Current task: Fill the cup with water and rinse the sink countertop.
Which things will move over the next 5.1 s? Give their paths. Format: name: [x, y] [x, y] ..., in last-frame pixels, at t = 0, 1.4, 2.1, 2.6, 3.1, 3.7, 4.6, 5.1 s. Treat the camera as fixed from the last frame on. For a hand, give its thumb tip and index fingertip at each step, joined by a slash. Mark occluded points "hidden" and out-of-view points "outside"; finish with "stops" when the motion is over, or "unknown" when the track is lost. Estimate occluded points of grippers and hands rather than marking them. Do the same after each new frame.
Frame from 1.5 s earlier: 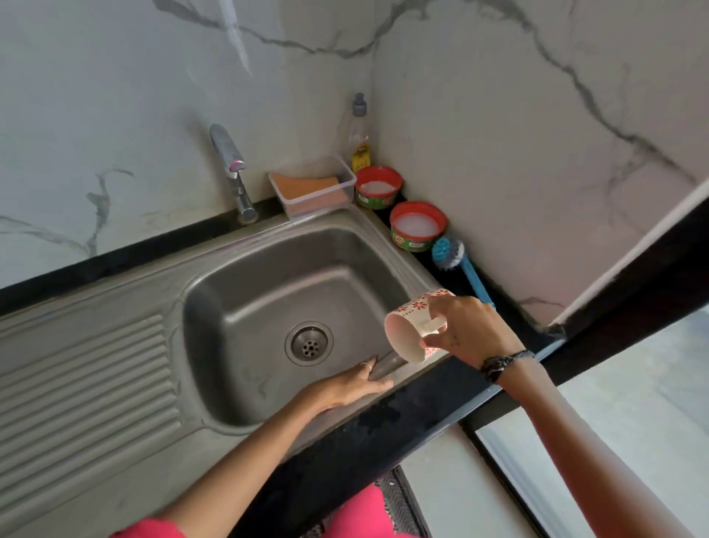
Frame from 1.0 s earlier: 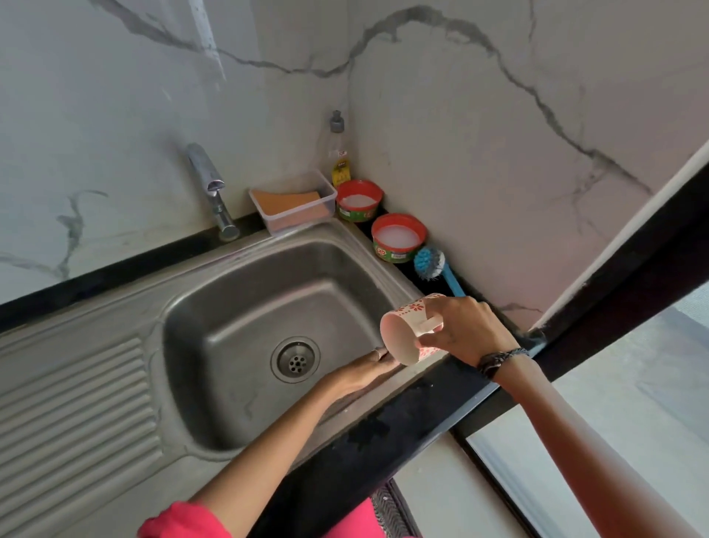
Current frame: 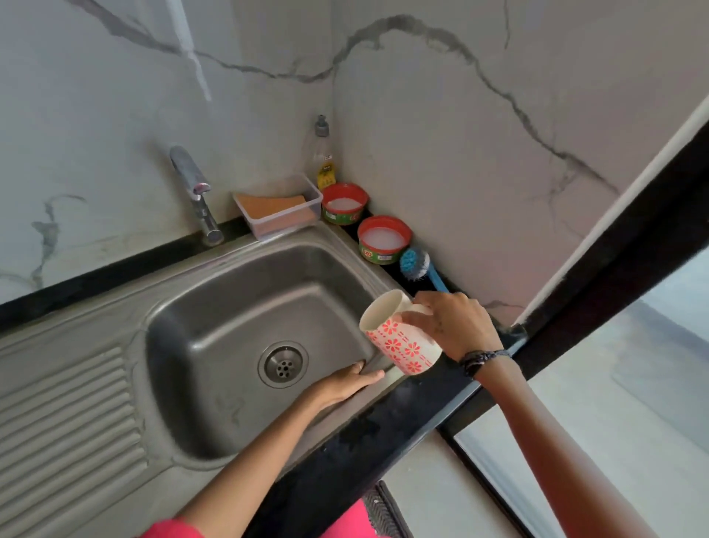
white mug with red flowers: [400, 332] [419, 317] [386, 283] [308, 273] [240, 260] [233, 252] [240, 268] [238, 264]
left hand: [391, 370]/[363, 359] [395, 312]/[380, 307] [345, 268]/[333, 278] [244, 256]/[247, 258] [212, 219]/[210, 224] [204, 238]/[206, 238] stops
right hand: [398, 307]/[410, 306] [398, 277]/[417, 277] [363, 250]/[374, 241] [288, 250]/[297, 243] [241, 249]/[250, 251] [241, 264]/[246, 247] [248, 279]/[253, 264] [247, 275]/[251, 260]

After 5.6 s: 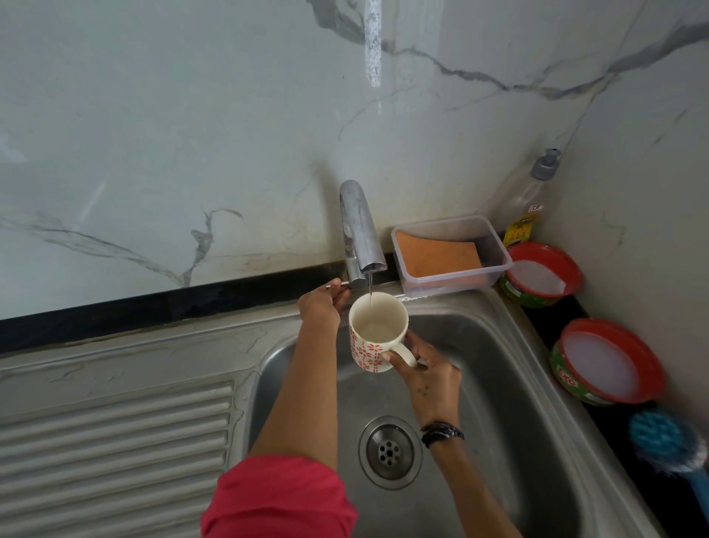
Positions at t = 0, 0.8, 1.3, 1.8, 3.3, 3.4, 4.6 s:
white mug with red flowers: [379, 332] [375, 334] [377, 337] [380, 337] [380, 313] [384, 312] [382, 322]
right hand: [387, 354]/[397, 326] [385, 356]/[394, 328] [387, 357]/[397, 332] [390, 357]/[398, 331] [393, 333]/[399, 304] [395, 333]/[402, 303] [394, 341]/[400, 317]

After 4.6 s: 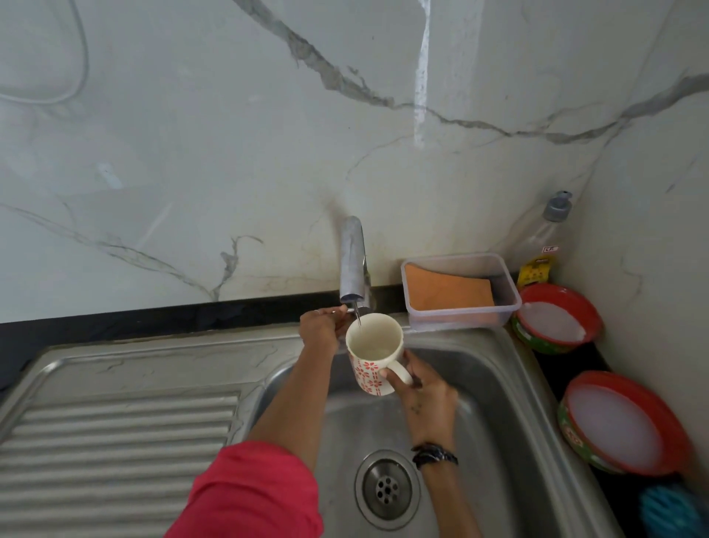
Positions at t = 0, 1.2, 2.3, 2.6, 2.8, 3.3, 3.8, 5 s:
white mug with red flowers: [376, 353] [377, 375] [375, 356] [371, 359] [374, 358] [376, 352] [371, 363] [377, 371]
right hand: [385, 373]/[395, 349] [382, 383]/[391, 390] [384, 367]/[391, 361] [380, 370]/[385, 358] [381, 374]/[390, 354] [383, 374]/[397, 347] [379, 382]/[390, 358] [382, 389]/[390, 371]

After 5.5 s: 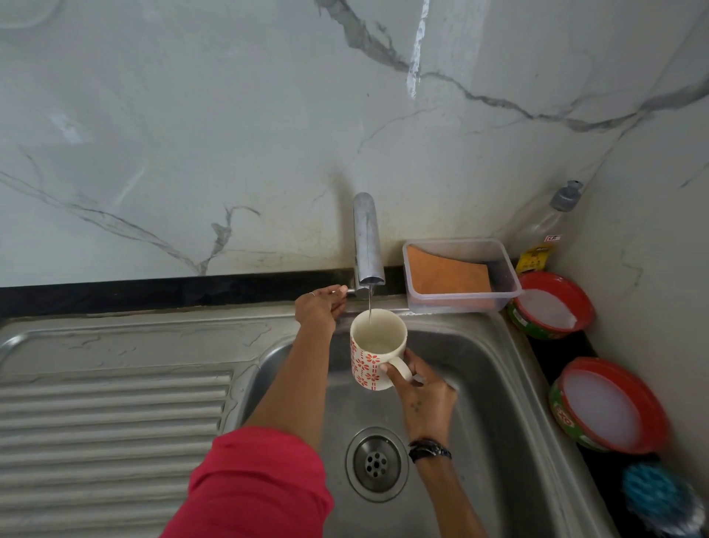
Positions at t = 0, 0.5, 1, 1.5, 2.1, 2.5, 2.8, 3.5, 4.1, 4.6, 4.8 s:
white mug with red flowers: [379, 349] [378, 349] [381, 351] [373, 350] [460, 434] [537, 487] [521, 434] [511, 398] [431, 363] [355, 371] [371, 350]
left hand: [347, 291]/[343, 289] [348, 292]/[342, 289] [347, 292]/[342, 289] [348, 284]/[345, 282] [392, 338]/[397, 323] [478, 410]/[525, 401] [461, 396]/[507, 369] [406, 379]/[422, 334] [368, 383]/[373, 337] [292, 365]/[251, 334] [316, 365]/[295, 317]
right hand: [383, 366]/[395, 345] [384, 366]/[395, 346] [386, 369]/[398, 349] [382, 363]/[385, 347] [474, 436]/[479, 438] [556, 466]/[558, 468] [527, 385]/[546, 389] [504, 358]/[523, 362] [429, 346]/[443, 339] [336, 333]/[348, 317] [349, 315]/[364, 303]

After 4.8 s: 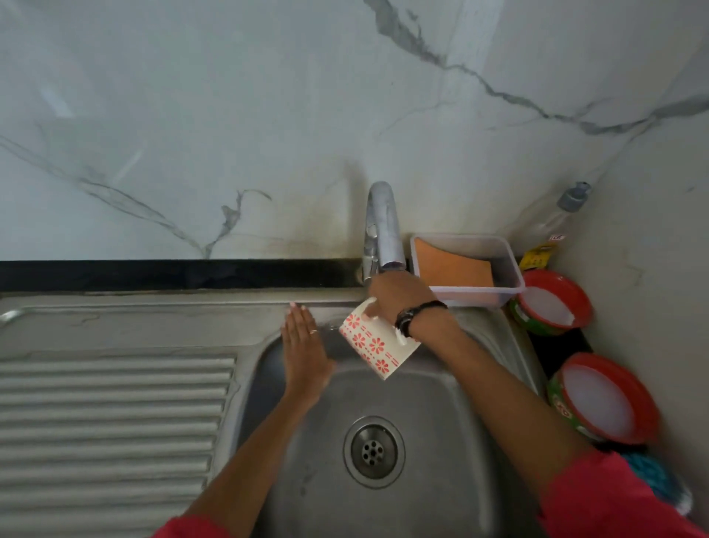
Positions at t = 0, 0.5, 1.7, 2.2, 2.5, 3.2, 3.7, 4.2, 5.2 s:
white mug with red flowers: [379, 338] [423, 403] [393, 335] [378, 350] [383, 352] [379, 354] [380, 347] [376, 342] [379, 348]
left hand: [319, 353]/[301, 304] [322, 354]/[322, 306] [359, 276]/[363, 277] [362, 279]/[361, 282] [361, 280]/[359, 281] [358, 281]/[355, 279] [358, 280]/[357, 280] [361, 281]/[361, 281] [359, 277]/[363, 292]
right hand: [360, 303]/[373, 292] [402, 369]/[411, 358] [400, 334]/[407, 324] [382, 370]/[386, 356] [386, 370]/[389, 365] [387, 367]/[392, 363] [386, 364]/[390, 359] [379, 364]/[388, 355] [384, 365]/[394, 357]

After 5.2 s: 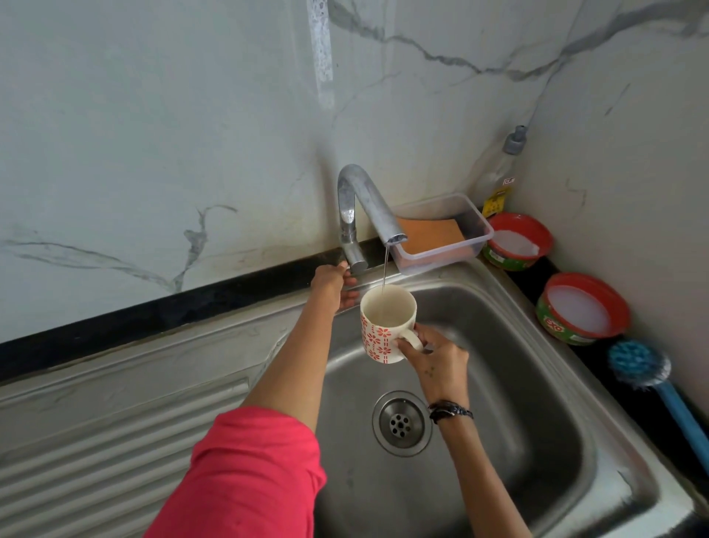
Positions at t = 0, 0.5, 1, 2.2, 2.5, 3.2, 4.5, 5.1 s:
right hand: [400, 338]/[405, 328] [398, 340]/[404, 336] [402, 349]/[408, 342] [400, 343]/[406, 336] [398, 346]/[404, 338] [397, 345]/[403, 335] [394, 345]/[404, 322] [395, 344]/[408, 320]

